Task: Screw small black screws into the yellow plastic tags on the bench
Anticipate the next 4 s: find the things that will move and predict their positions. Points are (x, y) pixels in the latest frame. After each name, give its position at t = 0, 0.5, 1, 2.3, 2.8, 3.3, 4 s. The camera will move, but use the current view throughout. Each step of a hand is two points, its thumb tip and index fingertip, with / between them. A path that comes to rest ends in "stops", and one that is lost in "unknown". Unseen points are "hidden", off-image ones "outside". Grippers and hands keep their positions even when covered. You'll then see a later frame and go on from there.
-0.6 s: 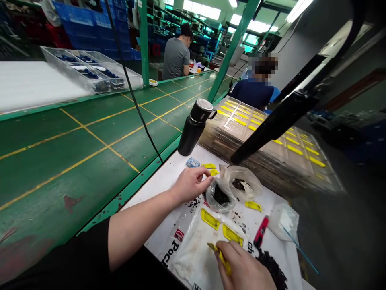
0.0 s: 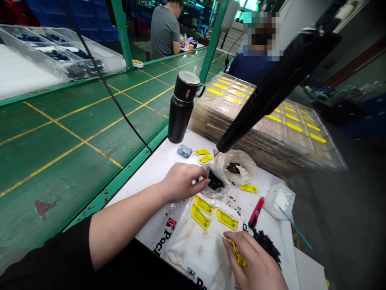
bunch of yellow plastic tags: (238, 254) (232, 244) (233, 245) (244, 256) (243, 257) (247, 252) (249, 271)
left hand: (209, 181)/(206, 182) (201, 222)/(201, 214) (202, 224)/(197, 220) (204, 222)/(202, 214) (203, 223)/(201, 213) (205, 223)/(205, 207) (208, 233)/(210, 205)
right hand: (228, 244)/(224, 237) (225, 245)/(226, 237) (230, 240)/(227, 235) (235, 242)/(233, 233) (233, 243)/(232, 232) (236, 239)/(234, 228) (252, 244)/(236, 235)

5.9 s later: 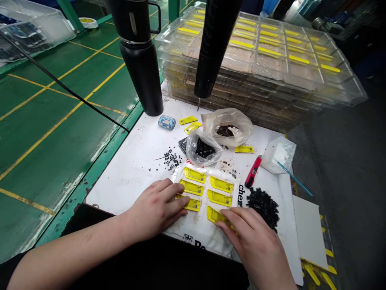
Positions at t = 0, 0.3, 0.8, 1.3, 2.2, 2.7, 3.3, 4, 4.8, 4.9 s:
bunch of yellow plastic tags: (233, 228) (237, 230) hidden hidden (242, 226) (251, 217) (233, 191) (245, 203) (190, 230) (194, 228)
left hand: (186, 211)/(189, 199) (185, 205)/(188, 196) (186, 204)/(188, 197) (185, 206)/(187, 197) (189, 216)/(191, 191) (191, 220)/(191, 191) (198, 209)/(195, 178) (198, 208)/(193, 176) (168, 226)/(185, 219) (169, 227)/(185, 219)
right hand: (220, 221)/(220, 211) (227, 225)/(226, 215) (228, 221)/(222, 210) (227, 219)/(221, 208) (231, 217)/(228, 205) (237, 207)/(236, 201) (226, 185)/(224, 182) (234, 199)/(229, 185) (188, 228)/(183, 225) (191, 227)/(185, 219)

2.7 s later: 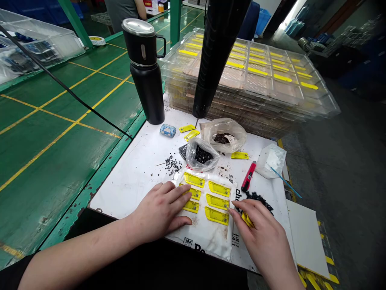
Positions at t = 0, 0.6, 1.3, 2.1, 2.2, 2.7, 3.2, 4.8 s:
bunch of yellow plastic tags: (247, 219) (230, 195) (241, 206) (190, 234) (194, 231) hidden hidden hidden
yellow plastic tag: hidden hidden hidden hidden (181, 230) (185, 225) (185, 224) (183, 221)
yellow plastic tag: hidden hidden hidden hidden hidden (211, 241) (214, 235) (215, 233)
thin blue applicator brush: (286, 182) (286, 182) (286, 182) (286, 182) (286, 182) (286, 182) (286, 182) (296, 172)
left hand: (191, 223)/(190, 195) (198, 212)/(194, 182) (198, 211)/(193, 181) (169, 229)/(186, 220) (170, 229)/(186, 222) (179, 228)/(184, 221) (179, 226)/(185, 218) (200, 160)/(200, 161)
right hand: (234, 209)/(234, 204) (223, 189)/(222, 187) (231, 201)/(226, 189) (188, 231)/(183, 228) (191, 230)/(185, 222) (219, 245)/(211, 235) (224, 245)/(221, 232) (308, 181)/(303, 174)

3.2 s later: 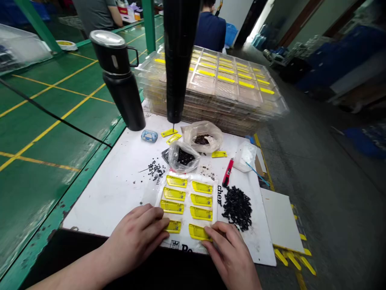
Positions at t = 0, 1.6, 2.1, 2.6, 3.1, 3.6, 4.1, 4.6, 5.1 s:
thin blue applicator brush: (258, 174) (263, 165) (258, 177) (254, 191) (221, 192) (219, 191) (219, 203) (218, 201) (220, 210)
left hand: (165, 230)/(171, 222) (181, 163)/(182, 164) (183, 165)/(184, 167) (180, 162)/(181, 164) (183, 164)/(182, 167) stops
right hand: (209, 241)/(205, 229) (271, 171)/(269, 165) unknown

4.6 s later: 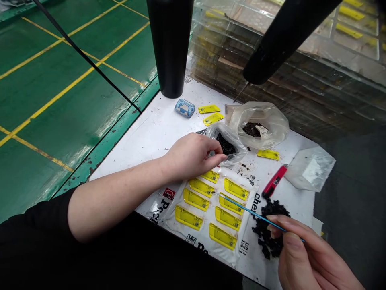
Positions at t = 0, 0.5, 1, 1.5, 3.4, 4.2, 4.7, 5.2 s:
thin blue applicator brush: (258, 216) (257, 226) (253, 225) (253, 231) (288, 264) (290, 264) (335, 273) (336, 261)
left hand: (224, 158)/(219, 161) (224, 158)/(220, 160) (225, 158)/(220, 160) (225, 159)/(221, 161) (224, 158)/(219, 160) (223, 158)/(217, 158) (221, 153)/(216, 153) (219, 146)/(212, 149)
right hand: (282, 237)/(284, 222) (289, 245)/(287, 233) (279, 242)/(279, 228) (287, 251)/(283, 236) (330, 282)/(327, 269) (326, 281)/(317, 260) outside unknown

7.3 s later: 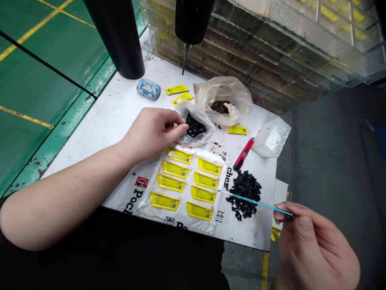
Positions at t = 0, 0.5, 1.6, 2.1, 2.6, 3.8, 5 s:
thin blue applicator brush: (261, 204) (254, 195) (254, 189) (256, 192) (307, 184) (284, 159) (284, 159)
small black plastic piece: hidden hidden hidden hidden hidden (236, 201) (223, 172)
left hand: (186, 128)/(183, 132) (185, 128)/(183, 132) (185, 128)/(183, 133) (186, 128)/(184, 132) (187, 127)/(184, 132) (191, 129)/(185, 133) (204, 178)/(204, 169)
right hand: (297, 215)/(293, 210) (286, 206)/(281, 199) (283, 204)/(281, 197) (283, 206)/(279, 201) (352, 210)/(337, 205) (239, 211)/(236, 200) (228, 175)/(227, 174)

